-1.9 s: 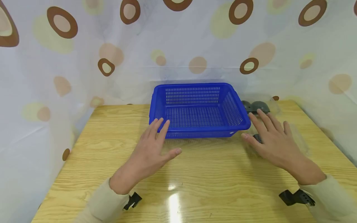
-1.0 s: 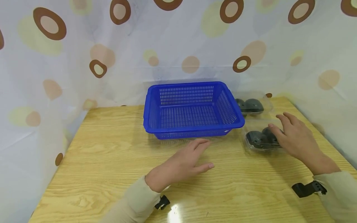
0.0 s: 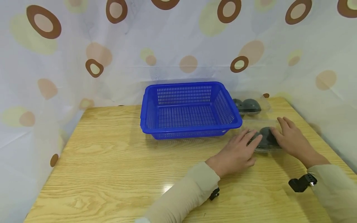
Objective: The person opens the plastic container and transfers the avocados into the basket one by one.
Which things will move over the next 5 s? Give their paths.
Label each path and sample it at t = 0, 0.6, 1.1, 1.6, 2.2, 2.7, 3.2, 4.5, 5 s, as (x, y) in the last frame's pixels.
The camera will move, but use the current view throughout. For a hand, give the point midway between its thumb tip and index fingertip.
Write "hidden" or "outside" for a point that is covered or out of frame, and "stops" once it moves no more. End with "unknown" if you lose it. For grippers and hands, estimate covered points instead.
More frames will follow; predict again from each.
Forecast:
clear plastic clamshell container: (265, 136) (265, 136) (265, 139) (262, 143) (257, 148) (247, 154) (239, 159) (204, 162) (192, 162)
dark green avocado: (268, 136) (267, 137) (269, 140) (269, 144) (263, 148) (256, 154) (246, 159) (213, 161) (202, 162)
dark green avocado: (255, 139) (254, 139) (254, 143) (253, 147) (248, 152) (238, 158) (228, 165) (194, 167) (183, 168)
left hand: (259, 145) (257, 141) (257, 146) (256, 155) (248, 161) (237, 162) (223, 166) (190, 170) (178, 171)
right hand: (275, 121) (276, 122) (276, 126) (275, 129) (268, 133) (260, 137) (251, 141) (219, 142) (207, 141)

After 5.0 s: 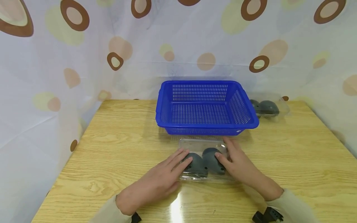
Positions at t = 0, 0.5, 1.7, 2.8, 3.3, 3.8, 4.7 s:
clear plastic clamshell container: (205, 159) (191, 159) (187, 160) (187, 157) stops
dark green avocado: (214, 160) (198, 160) (195, 161) (198, 155) (198, 154) (199, 155) (200, 159)
dark green avocado: (195, 165) (179, 165) (177, 168) (176, 162) (179, 162) (181, 163) (182, 166)
left hand: (190, 167) (176, 166) (192, 173) (202, 164) (203, 160) (208, 156) (207, 156)
right hand: (220, 140) (208, 141) (208, 143) (217, 159) stops

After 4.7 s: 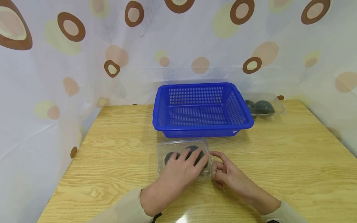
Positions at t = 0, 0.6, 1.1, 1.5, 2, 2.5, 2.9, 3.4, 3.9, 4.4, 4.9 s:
left hand: (203, 157) (192, 160) (191, 158) (187, 149) (178, 131) (177, 118) (176, 124) (176, 145) (179, 157) (178, 161) (178, 162)
right hand: (212, 160) (212, 160) (213, 159) (214, 161) (213, 161) (214, 163) (215, 163) (217, 155) (210, 154) (197, 155) (193, 157)

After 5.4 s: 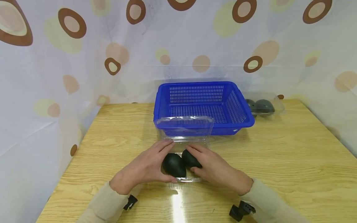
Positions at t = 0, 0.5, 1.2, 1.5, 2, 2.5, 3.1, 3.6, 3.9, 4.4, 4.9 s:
dark green avocado: (192, 160) (193, 159) (201, 155) (208, 153) (221, 148) (231, 134) (229, 119) (222, 110) (220, 108) (215, 110) (213, 112)
right hand: (192, 155) (195, 154) (201, 150) (207, 148) (219, 143) (229, 131) (228, 116) (222, 108) (218, 106) (214, 109) (212, 113)

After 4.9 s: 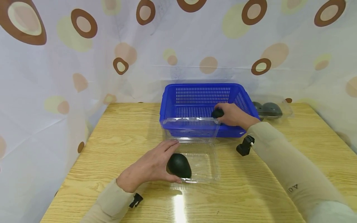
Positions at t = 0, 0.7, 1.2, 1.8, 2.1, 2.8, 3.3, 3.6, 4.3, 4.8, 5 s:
dark green avocado: (219, 114) (220, 116) (227, 122) stops
right hand: (218, 115) (219, 117) (220, 116) (223, 110) (227, 110) (238, 122) (232, 137) (221, 144) (201, 155) (189, 159) (185, 160)

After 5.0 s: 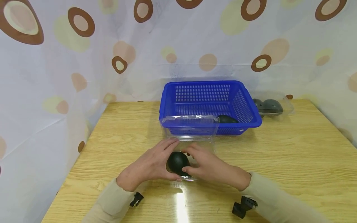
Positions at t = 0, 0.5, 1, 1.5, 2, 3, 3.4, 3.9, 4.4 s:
dark green avocado: (179, 164) (179, 163) (179, 162) (183, 160) (190, 156) (202, 150) (211, 149) (222, 143) (233, 134)
right hand: (186, 158) (180, 158) (178, 158) (183, 156) (188, 153) (198, 145) (205, 146) (215, 140) (226, 131)

